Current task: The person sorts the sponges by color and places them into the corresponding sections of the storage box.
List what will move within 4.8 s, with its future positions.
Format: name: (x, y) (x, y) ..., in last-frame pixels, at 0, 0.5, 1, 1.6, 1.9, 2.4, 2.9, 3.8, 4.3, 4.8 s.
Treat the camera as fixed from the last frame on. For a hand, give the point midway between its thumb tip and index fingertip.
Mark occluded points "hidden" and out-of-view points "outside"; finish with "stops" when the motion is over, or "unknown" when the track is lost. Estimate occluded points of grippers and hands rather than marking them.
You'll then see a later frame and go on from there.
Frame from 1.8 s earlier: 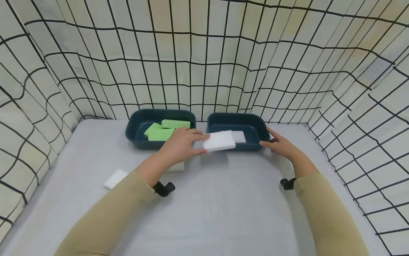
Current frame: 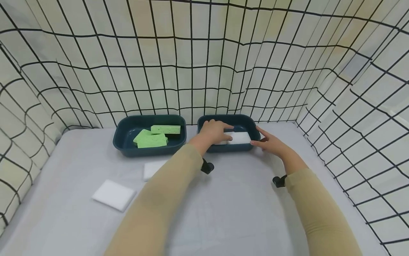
white rectangular sponge: (154, 169) (154, 169) (154, 169) (154, 169) (151, 173) (153, 172) (154, 172) (162, 159) (188, 140) (206, 134)
left hand: (225, 133) (214, 134) (185, 147) (146, 165) (142, 169) (141, 172) (142, 173) (146, 162) (171, 142) (192, 135)

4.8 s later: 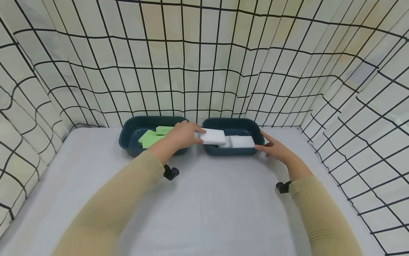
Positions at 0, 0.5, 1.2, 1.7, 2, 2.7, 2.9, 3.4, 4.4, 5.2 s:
white rectangular sponge: (212, 137) (219, 138) stops
white rectangular sponge: (113, 200) (113, 200) (113, 200) (113, 200) (113, 200) (113, 200) (113, 200) (106, 208) (111, 200) (142, 174)
left hand: (197, 137) (205, 137) (207, 137) (203, 135) (190, 140) (125, 171) (112, 180) (106, 193) (106, 191) (136, 170)

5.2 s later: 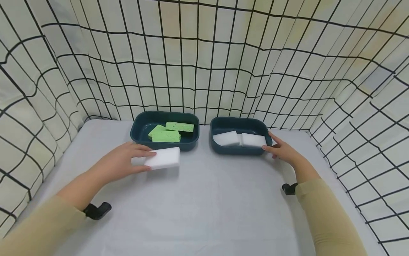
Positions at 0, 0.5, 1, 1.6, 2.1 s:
white rectangular sponge: (162, 159) (208, 141) (229, 129) (232, 127) (231, 125)
left hand: (146, 162) (191, 144) (213, 130) (218, 127) (218, 124)

